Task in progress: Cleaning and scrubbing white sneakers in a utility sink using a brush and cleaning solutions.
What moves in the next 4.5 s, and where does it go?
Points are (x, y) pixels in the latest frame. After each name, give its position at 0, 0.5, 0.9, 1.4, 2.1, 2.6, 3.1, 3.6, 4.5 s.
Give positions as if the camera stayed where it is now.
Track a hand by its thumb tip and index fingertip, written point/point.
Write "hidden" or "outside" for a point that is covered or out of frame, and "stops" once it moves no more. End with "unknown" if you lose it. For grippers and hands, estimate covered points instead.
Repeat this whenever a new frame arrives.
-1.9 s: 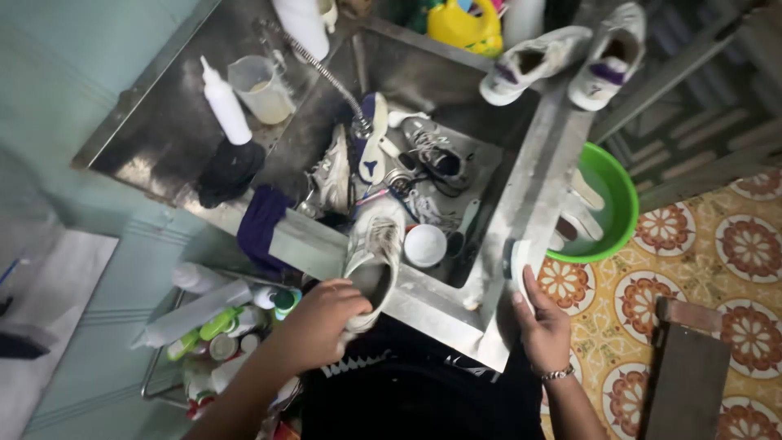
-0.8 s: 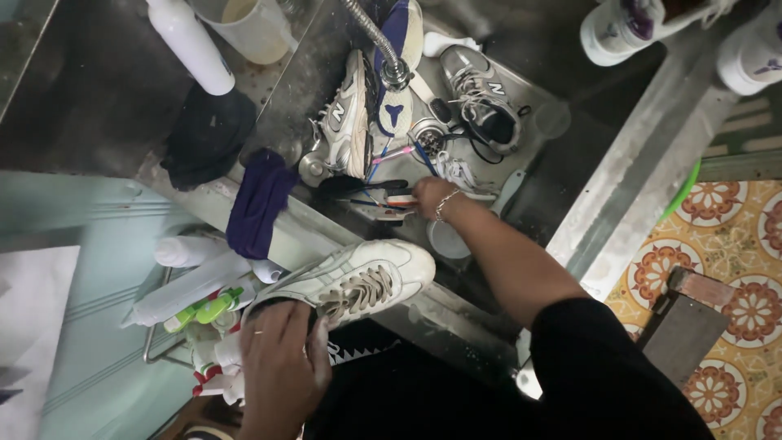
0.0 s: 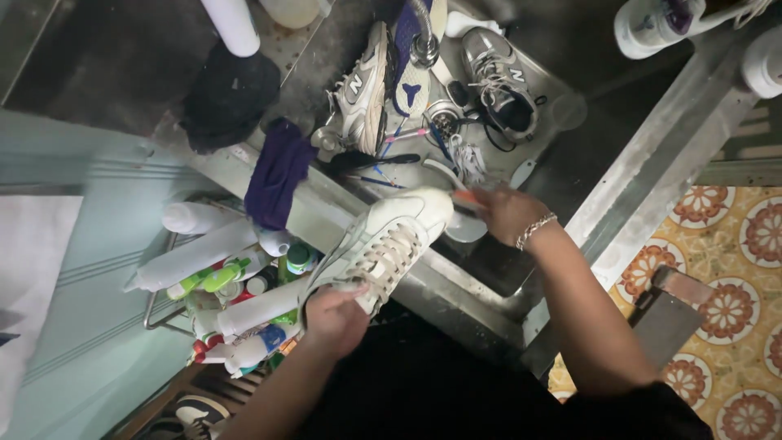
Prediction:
white sneaker with beige laces: (381, 251) (387, 267) (404, 292) (446, 347) (454, 351) (456, 346) (449, 348) (456, 351) (459, 350)
orange scrub brush: (467, 199) (500, 218) (541, 241) (532, 315) (550, 314) (513, 331) (529, 303) (540, 314) (555, 312)
left hand: (359, 285)/(375, 256) (355, 280)/(368, 252) (435, 325)/(441, 287) (501, 380)/(505, 325) (501, 391)/(511, 341) (496, 389)/(504, 340) (495, 385)/(506, 336) (500, 392)/(514, 345) (501, 392)/(515, 343)
right hand: (478, 211)/(472, 191) (465, 224)/(465, 211) (547, 269)/(554, 230) (540, 351)/(554, 310) (551, 342)/(562, 311) (516, 366)/(527, 329) (529, 340)/(543, 308) (543, 348)/(553, 315) (555, 348)/(561, 316)

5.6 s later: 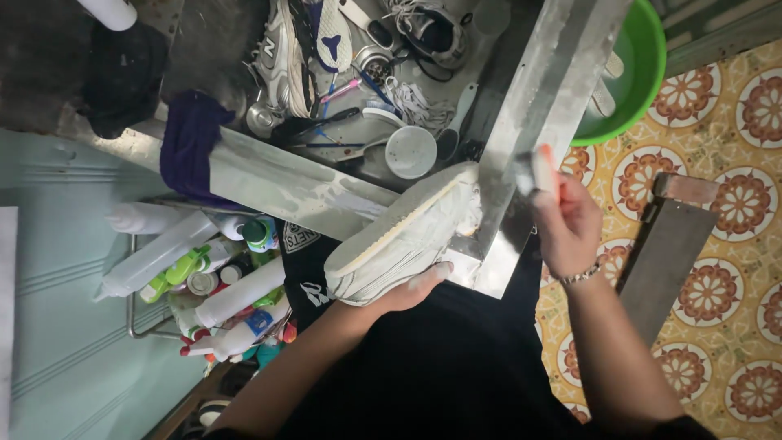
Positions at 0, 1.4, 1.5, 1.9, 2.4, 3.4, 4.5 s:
orange scrub brush: (539, 174) (484, 192) (462, 214) (431, 234) (488, 184) (501, 183) (473, 217)
left hand: (446, 270)/(448, 224) (445, 280)/(447, 234) (442, 279)/(442, 236) (423, 267)/(430, 230) (417, 270)/(428, 245) (415, 266)/(429, 231) (410, 249)/(425, 222)
right hand: (524, 196)/(526, 171) (482, 216)/(492, 178) (466, 228)/(478, 186) (450, 250)/(452, 213) (483, 203)/(495, 167) (494, 210)/(506, 176) (474, 244)/(481, 205)

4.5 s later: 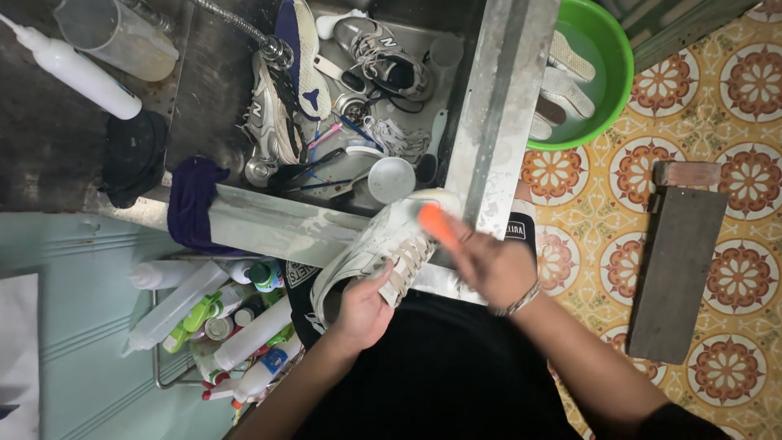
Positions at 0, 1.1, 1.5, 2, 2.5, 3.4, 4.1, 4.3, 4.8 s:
white sneaker with beige laces: (381, 254) (385, 242) (386, 241) (388, 237) (387, 236) (388, 235) (343, 217) (295, 214) (293, 214)
orange scrub brush: (440, 227) (441, 230) (473, 202) (448, 231) (445, 230) (454, 233) (470, 200) (433, 175) (412, 181)
left hand: (386, 265)/(400, 238) (380, 245)/(400, 228) (378, 243)/(401, 225) (378, 240)/(402, 223) (376, 237)/(398, 221) (378, 235)/(403, 220) (304, 241)/(324, 208) (270, 228)/(291, 199) (278, 219)/(300, 192)
right hand: (446, 252)/(445, 215) (460, 253)/(457, 220) (472, 236)/(478, 232) (458, 255)/(457, 225) (470, 246)/(469, 217) (462, 255)/(461, 223) (472, 224)/(475, 186) (441, 198)/(440, 156) (399, 196)/(401, 192)

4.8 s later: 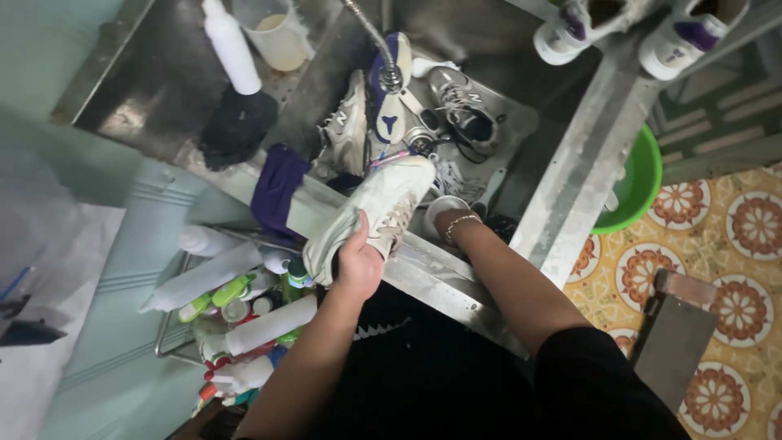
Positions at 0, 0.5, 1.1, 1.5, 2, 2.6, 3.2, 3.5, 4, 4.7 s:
white sneaker with beige laces: (373, 214) (400, 223) (451, 250) (457, 252) (457, 256) (464, 254) stops
orange scrub brush: (507, 221) (490, 220) (515, 234) (491, 254) (501, 255) (478, 274) (479, 283) (479, 282) (533, 247) (496, 283)
left hand: (361, 214)/(383, 196) (373, 213)/(415, 205) (440, 237)/(475, 232) (432, 238)/(472, 230) (432, 241)/(474, 235) (430, 239)/(473, 232) (421, 233)/(475, 232) (421, 229)/(479, 226) (466, 245)/(486, 241) (461, 240)/(485, 242)
right hand: (446, 228)/(447, 225) (495, 247)/(497, 206) (510, 246)/(520, 218) (493, 275)/(495, 245) (500, 273)/(497, 250) (489, 288)/(491, 259) (482, 304)/(478, 277) (478, 304)/(477, 269) (527, 260)/(532, 237) (495, 304)/(498, 276)

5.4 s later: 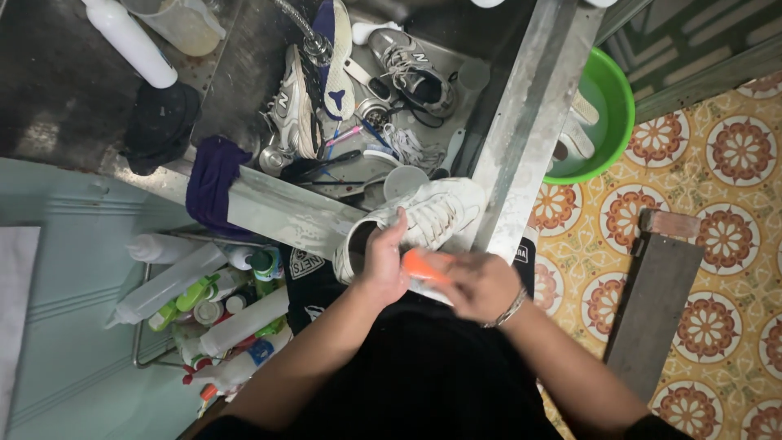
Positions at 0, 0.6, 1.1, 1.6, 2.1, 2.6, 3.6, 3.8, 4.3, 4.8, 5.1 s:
white sneaker with beige laces: (412, 224) (413, 222) (387, 216) (329, 208) (327, 205) (401, 216) (419, 227) stops
orange scrub brush: (424, 266) (421, 273) (455, 209) (439, 193) (425, 178) (441, 216) (472, 223) (437, 249) (489, 221) (469, 247) (457, 249)
left hand: (400, 211)/(425, 208) (400, 206)/(433, 206) (365, 207)/(390, 194) (297, 204)/(328, 184) (304, 199)/(338, 179) (381, 206)/(414, 192) (401, 210)/(439, 204) (400, 208)/(443, 206) stops
right hand: (433, 284)/(424, 258) (427, 296)/(414, 264) (455, 229)/(453, 191) (403, 196)/(404, 192) (434, 201)/(426, 162) (442, 242)/(436, 210) (467, 255)/(472, 244) (456, 266)/(463, 234) (489, 244)/(499, 217) (464, 271)/(471, 242) (451, 276)/(458, 243)

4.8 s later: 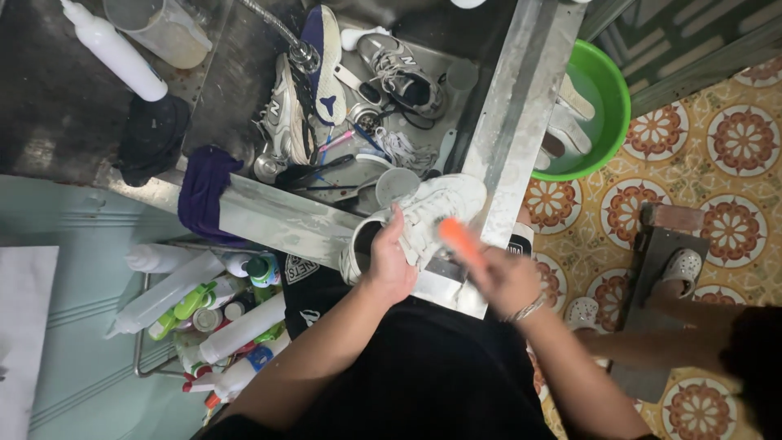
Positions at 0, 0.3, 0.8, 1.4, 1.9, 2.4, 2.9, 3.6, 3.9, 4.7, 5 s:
white sneaker with beige laces: (415, 225) (414, 224) (421, 221) (420, 221) (410, 225) (396, 235) (406, 235) (419, 235) (423, 242) stops
orange scrub brush: (459, 241) (448, 243) (423, 249) (422, 236) (485, 196) (470, 200) (456, 211) (483, 193) (478, 187) (440, 232) (450, 225)
left hand: (395, 204)/(434, 198) (395, 205)/(436, 198) (394, 206)/(440, 207) (391, 206)/(438, 207) (383, 208)/(430, 198) (403, 237)/(415, 216) (397, 283)/(396, 274) (425, 225)/(432, 221) (431, 237)/(438, 229) (440, 241)/(455, 217) (442, 237)/(458, 210)
right hand: (455, 265)/(461, 236) (443, 271)/(448, 237) (439, 261)/(440, 231) (444, 252)/(440, 225) (479, 224)/(484, 206) (478, 222)/(489, 182) (456, 228)/(459, 194) (482, 212)/(489, 174) (470, 214)/(479, 206) (457, 248)/(452, 220) (462, 240)/(458, 209)

